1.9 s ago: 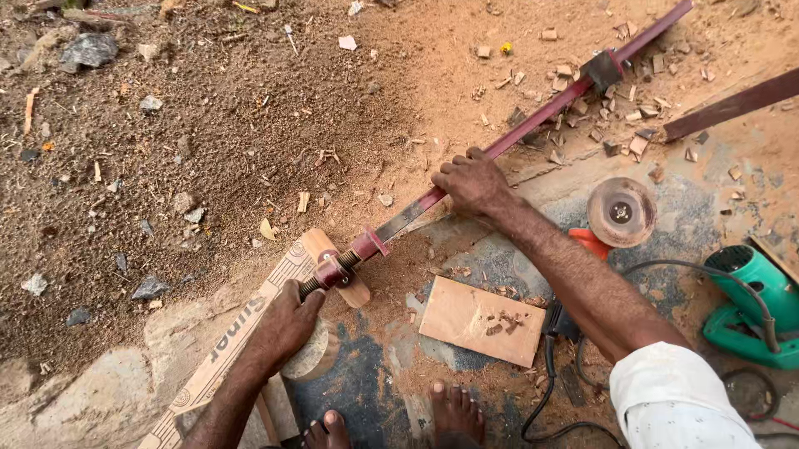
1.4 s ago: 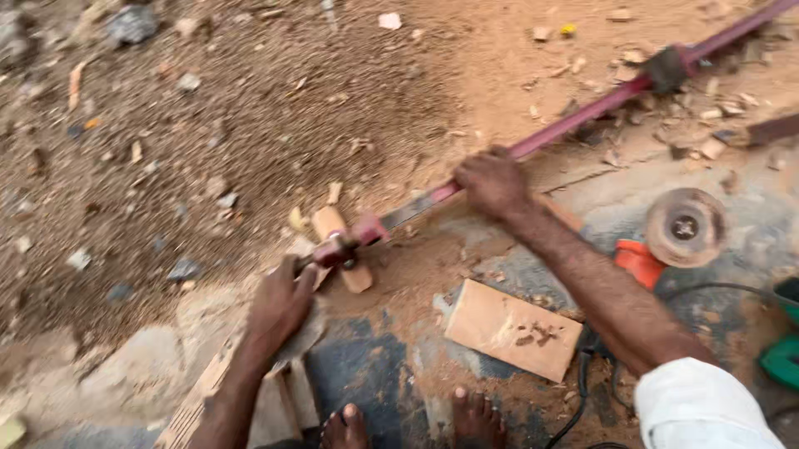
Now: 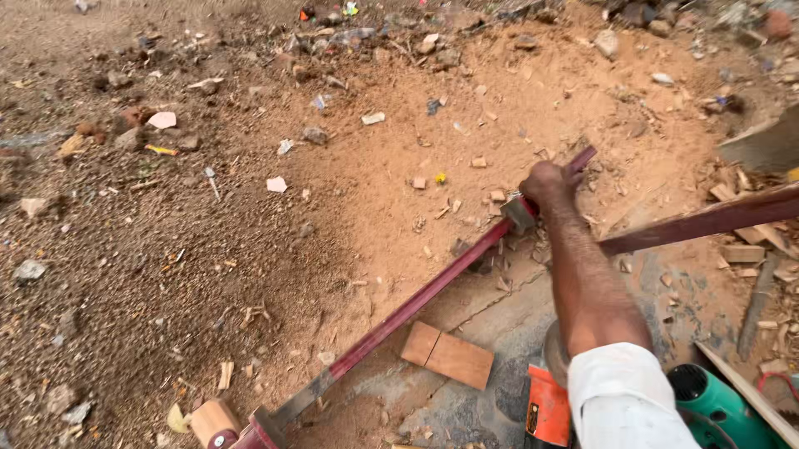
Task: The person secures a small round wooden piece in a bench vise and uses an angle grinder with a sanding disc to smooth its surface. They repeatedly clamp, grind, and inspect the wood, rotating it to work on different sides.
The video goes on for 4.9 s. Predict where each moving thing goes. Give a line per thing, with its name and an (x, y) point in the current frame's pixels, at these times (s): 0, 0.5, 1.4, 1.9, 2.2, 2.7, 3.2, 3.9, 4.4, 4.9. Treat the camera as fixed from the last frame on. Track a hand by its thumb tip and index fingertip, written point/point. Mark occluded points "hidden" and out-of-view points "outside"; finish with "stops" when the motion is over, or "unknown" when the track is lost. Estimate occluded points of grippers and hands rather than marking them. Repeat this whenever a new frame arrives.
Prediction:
long maroon bar clamp: (406, 312) (413, 304) (392, 332) (402, 348) (395, 339) (405, 323) (388, 316) (381, 332) (377, 330) (397, 316)
right hand: (525, 185)/(532, 186) (509, 175)/(508, 176) (319, 293)/(313, 279) (277, 303)/(266, 293) (331, 278)/(322, 273) (315, 271)/(317, 264) (311, 277)/(309, 270) (286, 307)/(276, 296) (292, 305)/(278, 298) (341, 270)/(334, 263)

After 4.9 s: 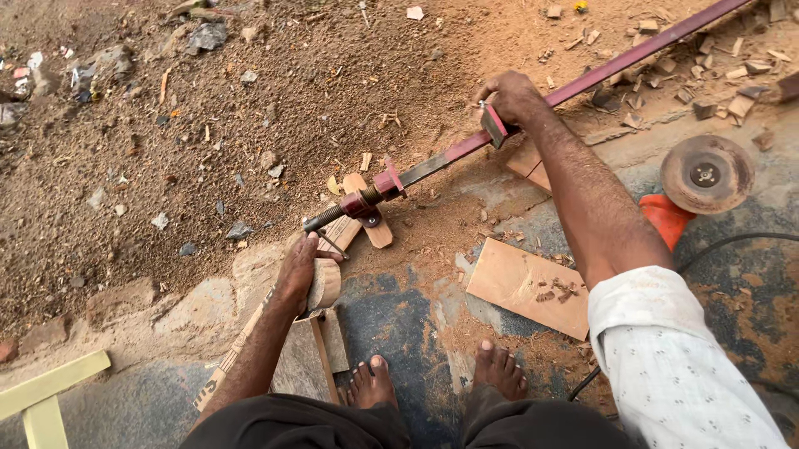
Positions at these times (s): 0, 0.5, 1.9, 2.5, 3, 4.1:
round wooden piece: (323, 283) (320, 284) (326, 281) (332, 279) (338, 239) (462, 142)
left hand: (310, 234)/(323, 233) (308, 236)/(322, 233) (309, 233)/(324, 233) (312, 233)/(329, 230) (299, 199)/(331, 217) (342, 244)/(361, 243)
right hand: (475, 109)/(469, 104) (423, 139)/(420, 131) (468, 125)/(463, 122) (470, 163)/(453, 137) (440, 222)/(448, 182) (472, 148)/(465, 150)

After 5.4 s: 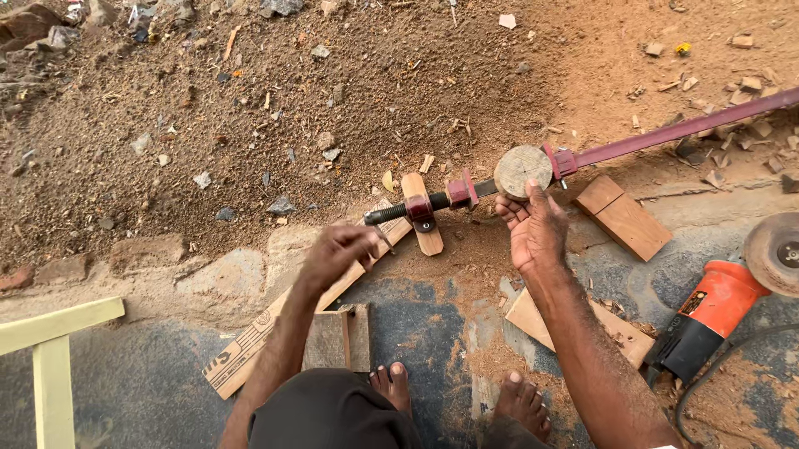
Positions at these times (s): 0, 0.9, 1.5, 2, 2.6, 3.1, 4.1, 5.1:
wooden plank printed Super: (290, 306) (290, 306) (290, 306) (290, 306) (290, 292) (259, 305) stops
left hand: (377, 236)/(381, 232) (365, 181)/(383, 194) (381, 217)/(389, 245) (363, 202)/(370, 204) (365, 256)/(338, 221) (381, 213)/(384, 208) (368, 190)/(382, 194) (376, 237)/(401, 243)

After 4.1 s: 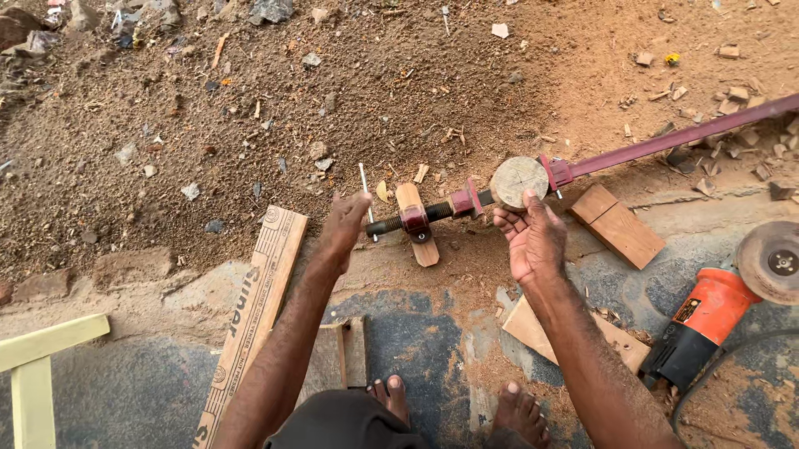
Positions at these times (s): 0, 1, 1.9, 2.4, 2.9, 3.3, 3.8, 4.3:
left hand: (361, 199)/(376, 202) (370, 247)/(395, 252) (381, 289)/(407, 276) (370, 249)/(372, 257) (368, 202)/(378, 208) (360, 242)/(384, 260) (367, 228)/(381, 266) (398, 265)/(414, 259)

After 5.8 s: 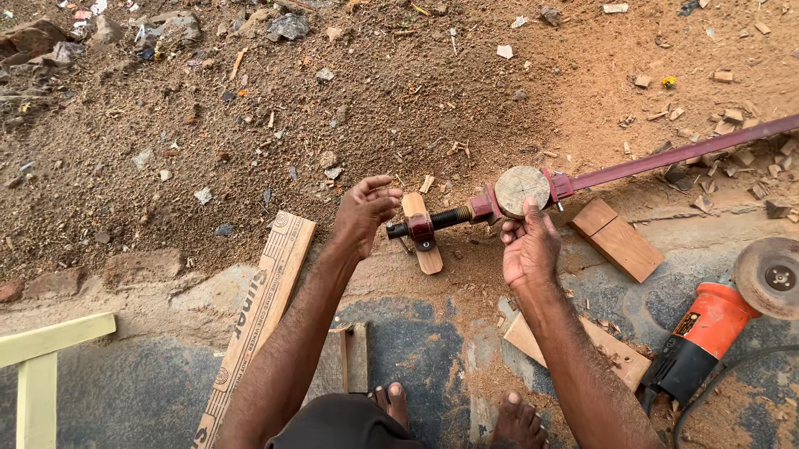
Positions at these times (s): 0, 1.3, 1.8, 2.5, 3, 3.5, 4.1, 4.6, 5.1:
long maroon bar clamp: (594, 178) (595, 180) (595, 179) (599, 179) (603, 177) (611, 176) (626, 179) (612, 182) (588, 202)
left hand: (393, 196)/(391, 186) (397, 229)/(403, 226) (387, 230)/(388, 232) (414, 248)/(382, 215) (399, 213)/(402, 210) (405, 195)/(409, 205) (433, 206)/(431, 231) (412, 243)/(386, 244) (377, 277)/(371, 280)
right hand: (532, 201)/(526, 206) (531, 201)/(524, 205) (531, 204)/(523, 206) (529, 207)/(521, 209) (429, 268)/(435, 235) (433, 240)/(433, 205) (442, 234)/(441, 217) (560, 204)/(565, 177) (546, 219)/(546, 206)

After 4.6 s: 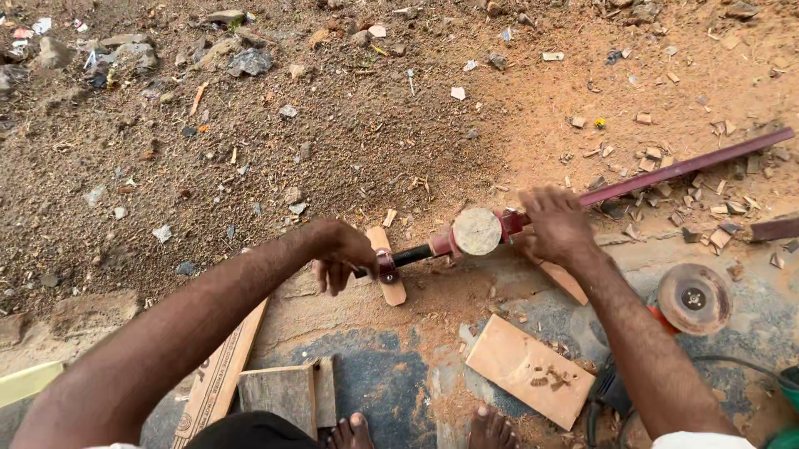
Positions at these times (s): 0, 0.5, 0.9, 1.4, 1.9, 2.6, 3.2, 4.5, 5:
long maroon bar clamp: (556, 211) (536, 227) (545, 222) (542, 227) (543, 226) (551, 211) (557, 202) stops
orange angle grinder: (657, 322) (657, 322) (657, 322) (657, 322) (657, 322) (657, 322) (651, 337) (537, 279) (525, 268)
left hand: (377, 271)/(351, 272) (344, 304)/(338, 306) (353, 299)/(348, 312) (360, 304)/(352, 299) (364, 302)/(354, 292) (362, 277)/(326, 264) (600, 404)/(578, 376) (595, 365)/(539, 295) (590, 351)/(541, 293)
right hand: (512, 230)/(516, 205) (502, 242)/(502, 229) (499, 241)/(498, 228) (510, 256)/(508, 238) (512, 258)/(505, 237) (546, 273)/(554, 261) (641, 357)/(630, 316) (529, 304)/(527, 271) (522, 294)/(525, 265)

